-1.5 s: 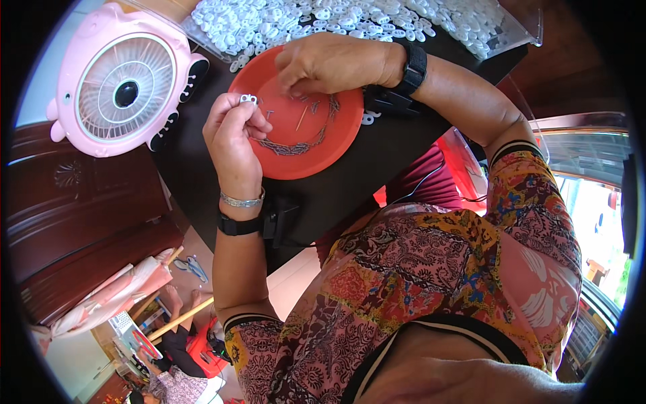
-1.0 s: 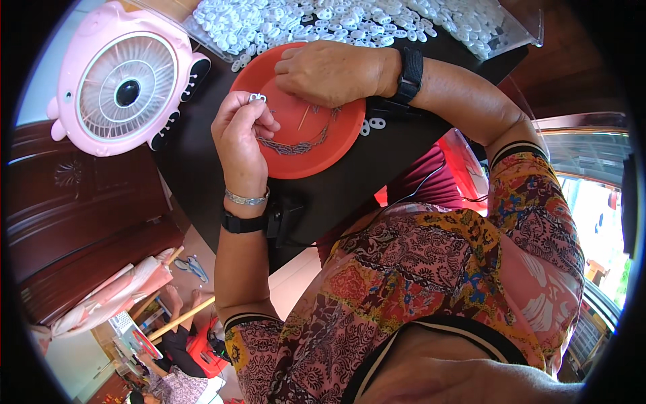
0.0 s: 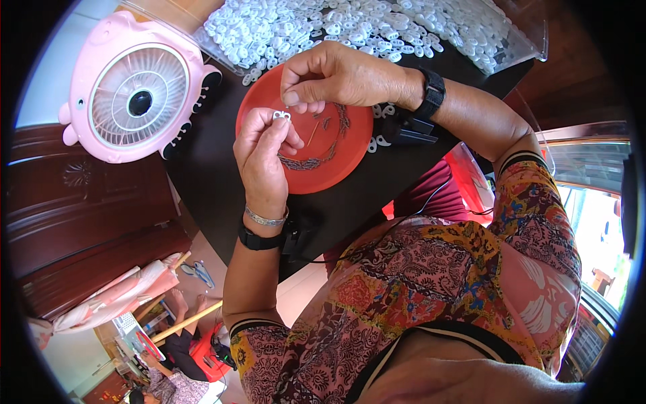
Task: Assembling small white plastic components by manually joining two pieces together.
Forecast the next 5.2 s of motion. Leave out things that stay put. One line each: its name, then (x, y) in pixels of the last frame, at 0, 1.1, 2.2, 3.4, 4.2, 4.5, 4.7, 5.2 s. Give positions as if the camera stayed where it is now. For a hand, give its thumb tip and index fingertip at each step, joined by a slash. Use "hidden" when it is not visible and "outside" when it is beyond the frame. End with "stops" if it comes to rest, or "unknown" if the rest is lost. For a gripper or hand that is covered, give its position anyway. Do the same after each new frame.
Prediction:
white oval plastic shell: hidden hidden hidden (289, 92) (283, 94) (286, 109) (285, 109) (288, 95)
right hand: (287, 97)/(290, 103) (289, 113)/(297, 109) (322, 41)/(321, 39) (293, 91)/(282, 90) (293, 92)/(283, 88) (296, 108)/(289, 103) (297, 114)/(289, 106) (288, 93)/(282, 92)

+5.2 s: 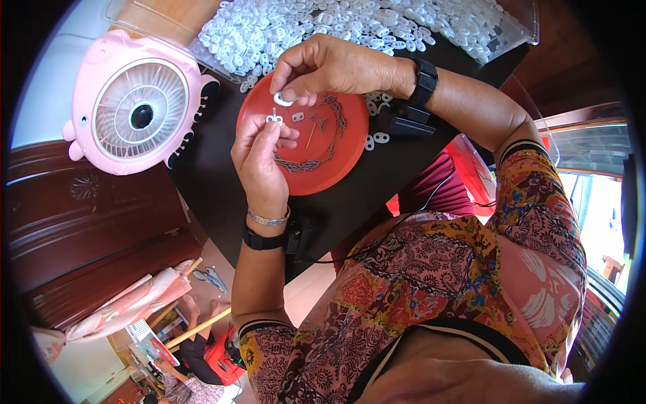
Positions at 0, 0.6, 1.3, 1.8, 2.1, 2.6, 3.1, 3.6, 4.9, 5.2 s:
small white plastic two-hole insert: (274, 120) (279, 121) (280, 123) (278, 120) (279, 118) (284, 120) (283, 122) (290, 121) hidden hidden
white oval plastic shell: (283, 99) (281, 104) (281, 108) (277, 113) (279, 114) (284, 117) (283, 119) (291, 119) hidden hidden
left hand: (271, 122)/(280, 122) (277, 123)/(283, 128) (277, 124)/(284, 131) (276, 122)/(284, 129) (278, 123)/(288, 129) (275, 121)/(292, 122) (269, 122)/(289, 124) (276, 121)/(297, 124) (258, 107)/(274, 109) (247, 105)/(262, 105)
right hand: (282, 98)/(277, 96) (282, 98)/(277, 99) (283, 103)/(278, 103) (288, 118)/(279, 111) (290, 123)/(276, 116) (298, 134)/(279, 116) (298, 137)/(278, 119) (302, 137)/(289, 120) unknown

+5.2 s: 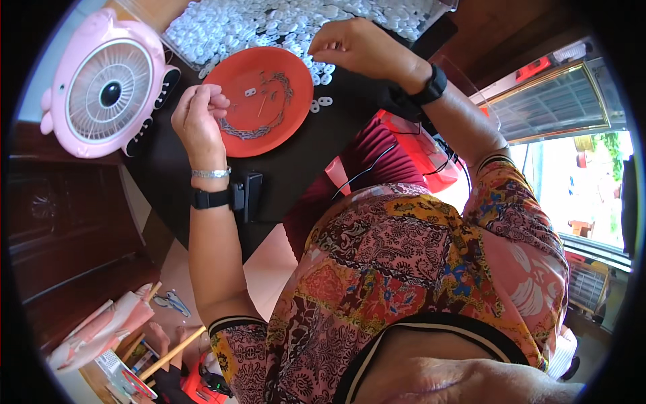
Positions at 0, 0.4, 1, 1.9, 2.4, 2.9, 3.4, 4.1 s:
small white plastic two-hole insert: (250, 92) (249, 93) (229, 84) (207, 82) (206, 87) (212, 85) (214, 85) (237, 75)
left hand: (203, 87)/(217, 90) (202, 86)/(215, 89) (222, 77)/(241, 80) (210, 80)/(221, 84) (207, 85)/(218, 88) (214, 84)/(223, 88) (216, 83)/(226, 87) (239, 77)/(247, 87)
right hand: (316, 55)/(312, 48) (258, 90)/(254, 84) (242, 80)/(234, 73) (237, 59)/(236, 55) (263, 70)/(261, 67) (263, 66)/(262, 62) (254, 62)/(260, 58) (244, 68)/(254, 72)

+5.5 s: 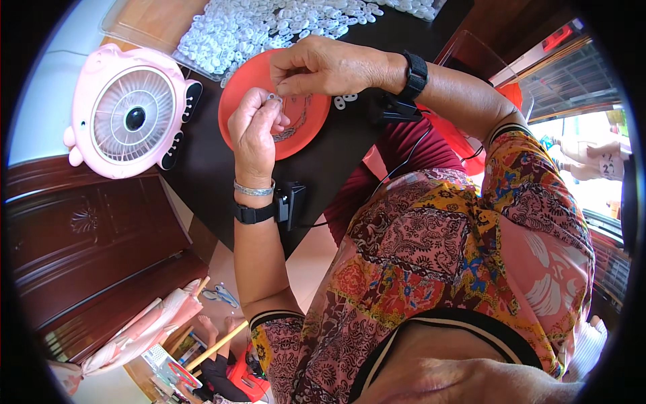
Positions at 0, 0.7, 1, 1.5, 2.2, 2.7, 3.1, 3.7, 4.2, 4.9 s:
small white plastic two-hole insert: (275, 98) (269, 96) (265, 94) (258, 100) (270, 150) (291, 159) (278, 158) (288, 164) stops
small metal pin: (276, 93) (270, 89) (268, 88) (261, 93) (271, 142) (294, 154) (274, 152) (288, 157) stops
white oval plastic shell: hidden hidden hidden hidden (330, 90) (313, 133) (287, 149) (286, 142) (287, 150) (286, 155)
left hand: (273, 98)/(277, 110) (267, 97)/(274, 106) (263, 96)/(270, 102) (255, 100)/(264, 106) (269, 152)/(279, 153) (289, 159)/(296, 155) (274, 163)/(282, 154) (281, 166)/(292, 163) (281, 168)/(291, 173) (285, 169)/(295, 175)
right hand: (280, 93)/(287, 89) (271, 92)/(281, 91) (271, 70)/(275, 69) (345, 70)/(339, 63) (338, 95)/(330, 88) (321, 133)/(307, 125) (302, 162)/(291, 148) (292, 140)/(284, 139) (292, 146)/(285, 145) (294, 155)/(288, 151)

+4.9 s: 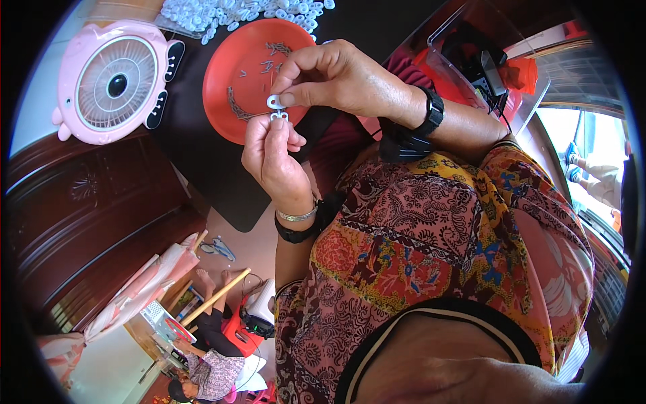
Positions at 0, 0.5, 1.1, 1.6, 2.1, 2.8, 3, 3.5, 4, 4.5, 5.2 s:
white oval plastic shell: (276, 102) (276, 112) (280, 115) (281, 117) (284, 125) hidden hidden hidden hidden hidden hidden
small white plastic two-hole insert: hidden hidden hidden hidden hidden hidden hidden hidden hidden (264, 79) (261, 114)
white oval plastic shell: hidden hidden hidden hidden hidden hidden hidden hidden hidden (268, 72) (254, 92)
left hand: (275, 118)/(287, 125) (271, 120)/(285, 122) (267, 120)/(287, 117) (260, 126)/(280, 121) (269, 127)/(290, 128) (259, 137)/(284, 126) (263, 130)/(286, 120) (269, 130)/(291, 121) (272, 129)/(292, 122) (264, 106)/(277, 99) (261, 116)/(274, 117)
right hand: (285, 102)/(278, 98) (289, 116)/(278, 108) (295, 132)/(281, 111) (286, 140)/(268, 114) (292, 141)/(280, 122) outside unknown

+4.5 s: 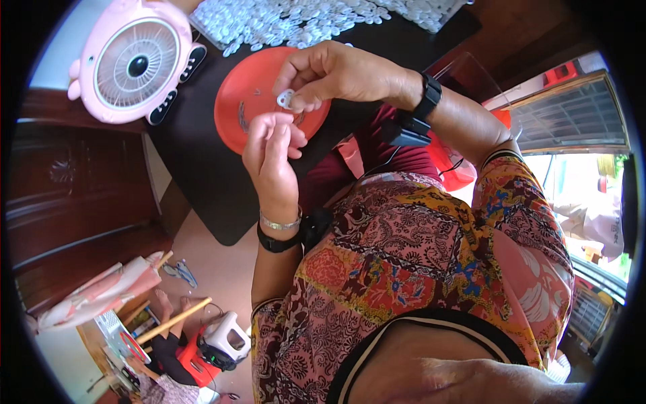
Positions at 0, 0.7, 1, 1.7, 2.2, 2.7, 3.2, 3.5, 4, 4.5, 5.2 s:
small white plastic two-hole insert: (284, 100) (273, 132) (273, 135) (270, 136) (290, 139) (291, 153) (288, 153) (285, 151) (281, 135) (291, 132) (294, 136)
white oval plastic shell: (288, 95) (272, 110) (265, 117) (271, 75) stops
left hand: (278, 125)/(290, 122) (273, 134)/(283, 137) (267, 137)/(276, 140) (264, 139)/(275, 140) (291, 142)/(299, 150) (287, 157)/(299, 163) (285, 155)/(297, 160) (283, 153)/(295, 156) (278, 136)/(290, 143) (286, 131)/(299, 141) (292, 134)/(302, 145)
right hand: (293, 106)/(280, 100) (283, 133)/(280, 128) (272, 118)/(270, 111) (289, 134)/(277, 127) (304, 139)/(307, 134) (293, 101)/(292, 94) (296, 101)/(295, 97) (291, 100)/(285, 93) (293, 98)/(288, 101) (294, 120)/(298, 126) (299, 124)/(307, 128)

